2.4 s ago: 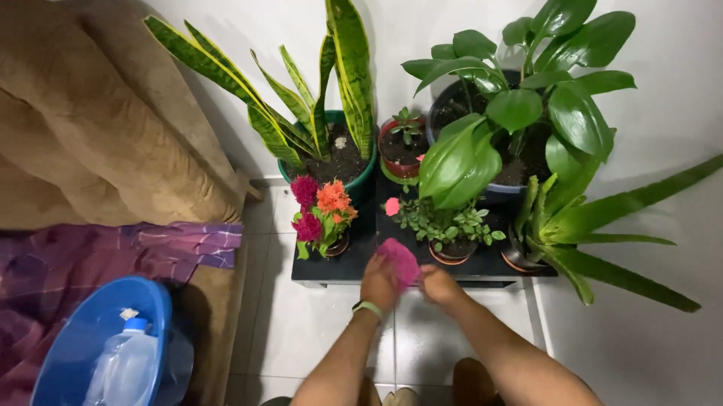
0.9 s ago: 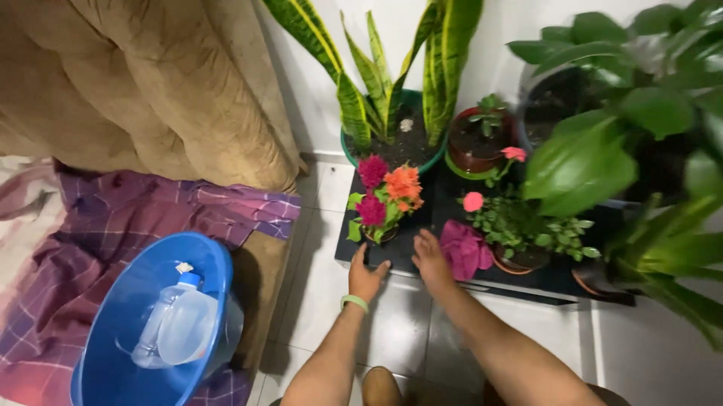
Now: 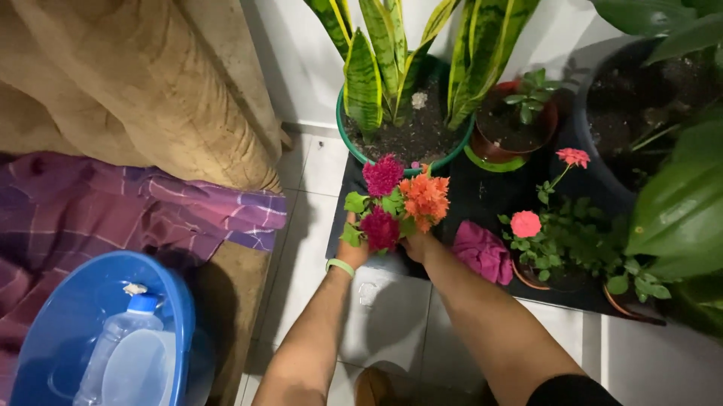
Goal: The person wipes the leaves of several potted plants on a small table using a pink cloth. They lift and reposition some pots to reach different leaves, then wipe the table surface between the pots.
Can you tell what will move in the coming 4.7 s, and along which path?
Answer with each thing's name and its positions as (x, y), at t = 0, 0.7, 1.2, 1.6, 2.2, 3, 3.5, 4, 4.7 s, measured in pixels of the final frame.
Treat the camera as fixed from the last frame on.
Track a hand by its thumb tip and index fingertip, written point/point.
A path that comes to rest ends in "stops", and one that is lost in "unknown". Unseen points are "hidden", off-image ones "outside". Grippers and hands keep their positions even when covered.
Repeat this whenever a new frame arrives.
black pot with magenta and orange flowers: (392, 212) (370, 210) (462, 123) hidden hidden hidden hidden hidden hidden
small orange saucer: hidden hidden (448, 272) outside outside outside outside outside hidden
left hand: (380, 233)/(360, 204) (384, 264)/(355, 216) (515, 319)/(392, 202) unknown
right hand: (403, 209)/(411, 206) (392, 219)/(383, 220) (524, 154)/(473, 180) unknown

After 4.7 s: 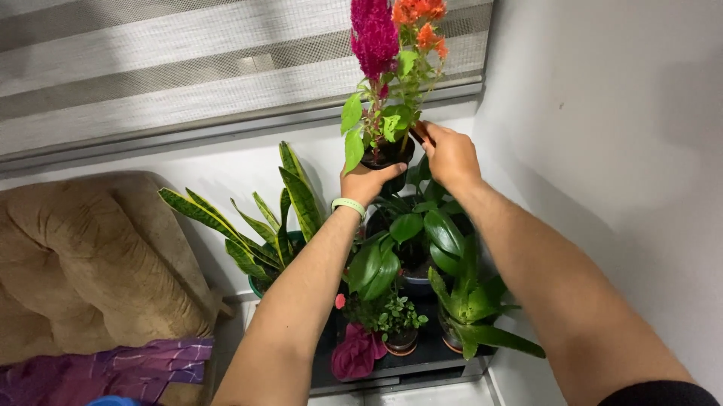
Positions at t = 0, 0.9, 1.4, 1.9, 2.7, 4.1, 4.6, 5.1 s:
pink cloth: (357, 352) (357, 352) (357, 352) (357, 352) (357, 352) (357, 352) (357, 352) (353, 327)
black pot with magenta and orange flowers: (386, 122) (389, 125) (404, 129) (360, 134) (227, 258) (295, 338) (294, 330) (292, 329)
small orange saucer: (419, 136) (433, 157) (412, 195) (381, 202) (260, 317) hidden hidden hidden
left hand: (409, 167)/(374, 149) (414, 168)/(380, 158) (423, 169)/(390, 154) (391, 187)/(354, 174) (265, 300)/(241, 292) (286, 356)/(278, 347) (304, 351)/(282, 338) (294, 380)/(276, 380)
right hand: (424, 143)/(423, 126) (449, 155)/(457, 145) (428, 176)/(430, 174) (407, 166)/(397, 177) (264, 267)/(276, 277) (311, 336)/(313, 342) (321, 352)/(322, 352) (345, 337)/(351, 319)

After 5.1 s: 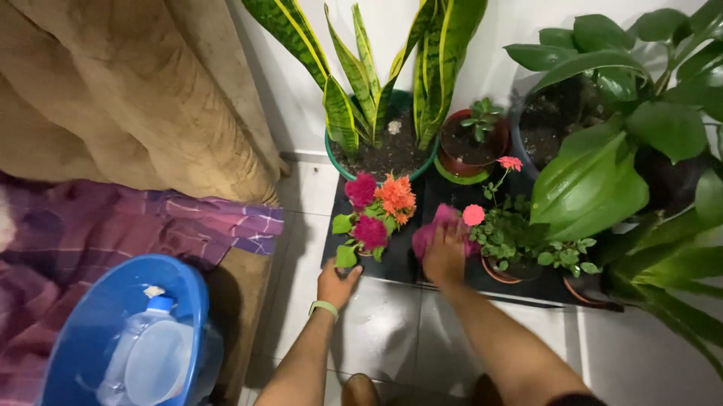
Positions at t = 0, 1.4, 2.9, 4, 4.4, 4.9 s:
pink cloth: (444, 232) (458, 286) (462, 272) (478, 269) (483, 267) (499, 294)
red pot with small succulent: (472, 141) (472, 141) (459, 202) (449, 208) (441, 232) (436, 264)
lime green saucer: (461, 171) (473, 179) (450, 233) (444, 238) (441, 265) (440, 297)
left hand: (362, 271)/(341, 263) (456, 217)/(469, 188) (434, 271)/(443, 243) (424, 235)/(420, 229) (420, 255)/(413, 241) (422, 291)/(408, 260)
right hand: (429, 240)/(440, 221) (468, 297)/(460, 265) (468, 287)/(474, 271) (466, 287)/(469, 274) (477, 284)/(477, 274) (478, 266)/(472, 266)

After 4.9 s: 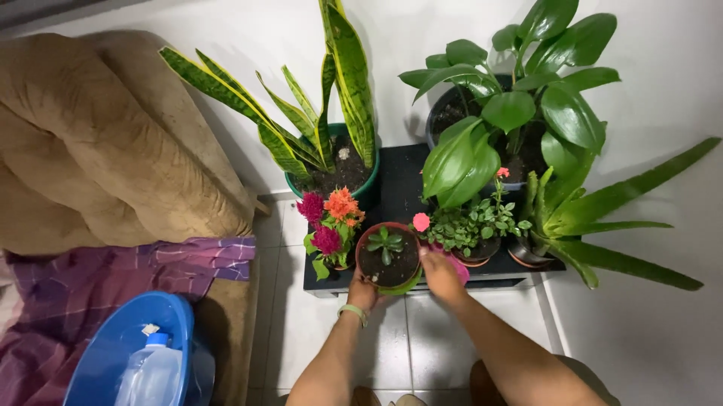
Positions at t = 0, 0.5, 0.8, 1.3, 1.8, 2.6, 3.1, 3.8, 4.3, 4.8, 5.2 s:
red pot with small succulent: (387, 256) (383, 278) (379, 284) (361, 269) (362, 152) outside outside outside outside outside outside
lime green saucer: (395, 283) (393, 311) (389, 319) (373, 313) (382, 199) (507, 47) (505, 30) outside outside outside (516, 26)
left hand: (381, 283)/(368, 260) (373, 305)/(361, 284) (366, 320)/(356, 288) (349, 321)/(328, 285) (341, 219)/(317, 181) (477, 44)/(453, 19) (488, 32)/(452, 6) (471, 18)/outside (484, 9)/outside (472, 20)/outside (491, 39)/(462, 20)
right hand: (421, 251)/(423, 254) (402, 277)/(413, 271) (408, 284)/(403, 276) (396, 262)/(403, 253) (421, 121)/(422, 131) outside outside outside outside outside outside

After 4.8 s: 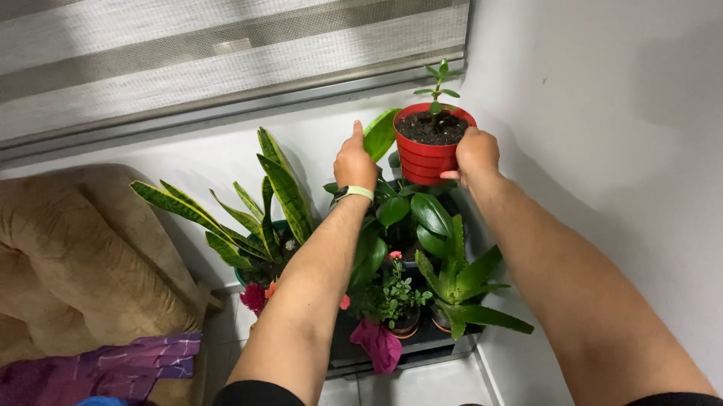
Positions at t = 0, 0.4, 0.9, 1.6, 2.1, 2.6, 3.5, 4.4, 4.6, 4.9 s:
red pot with small succulent: (433, 142) (422, 128) (383, 141) (276, 246) (246, 380) (314, 382) (323, 328) (334, 304) (333, 300) (336, 289)
lime green saucer: (381, 133) (388, 157) (374, 175) (287, 272) (267, 393) (319, 404) (334, 355) (337, 328) (337, 324) (337, 313)
left hand: (356, 156)/(356, 125) (372, 166)/(355, 153) (351, 183)/(344, 167) (259, 287)/(251, 266) outside/(231, 378) outside/(290, 393) (314, 358)/(304, 349) (318, 342)/(306, 336) (323, 335)/(311, 330) (328, 326)/(318, 325)
right hand: (473, 131)/(463, 139) (462, 116)/(457, 122) (421, 124)/(418, 133) (302, 238)/(312, 234) (272, 382)/(292, 358) (344, 371)/(342, 359) (341, 332)/(355, 320) (367, 347)/(370, 328) (370, 352)/(368, 331) (364, 339)/(363, 320)

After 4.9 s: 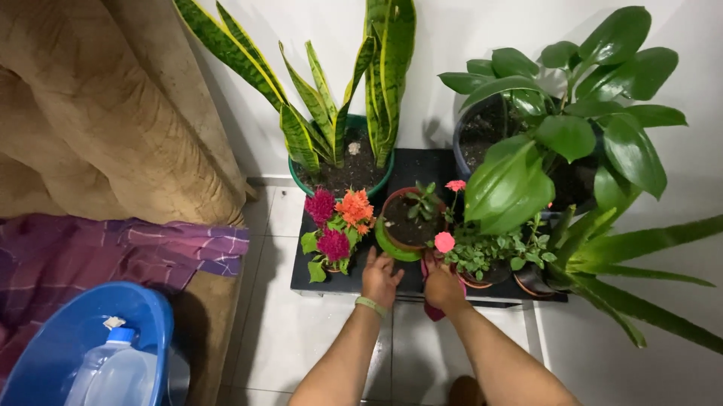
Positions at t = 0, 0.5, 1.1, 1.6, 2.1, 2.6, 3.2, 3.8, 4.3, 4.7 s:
pink cloth: (435, 284) (434, 286) (435, 284) (420, 253) (405, 240) (403, 227) (426, 283) (406, 261) (403, 328) (417, 330)
red pot with small succulent: (412, 219) (421, 190) (420, 162) stops
lime green saucer: (402, 244) (413, 213) (413, 187) stops
left hand: (389, 257)/(371, 249) (396, 226)/(388, 222) (409, 209)/(407, 202) (380, 289)/(385, 279) (331, 300)/(340, 291) (335, 299)/(347, 294) (370, 305)/(382, 305) (331, 317)/(341, 309) (402, 330)/(395, 301) (402, 313)/(408, 300)
right hand: (425, 278)/(425, 255) (430, 299)/(427, 264) (433, 296)/(423, 264) (416, 272)/(411, 248) (388, 261)/(387, 237) (375, 248)/(381, 222) (409, 306)/(405, 279) (384, 283)/(380, 258) (402, 310)/(396, 302) (498, 288)/(491, 284)

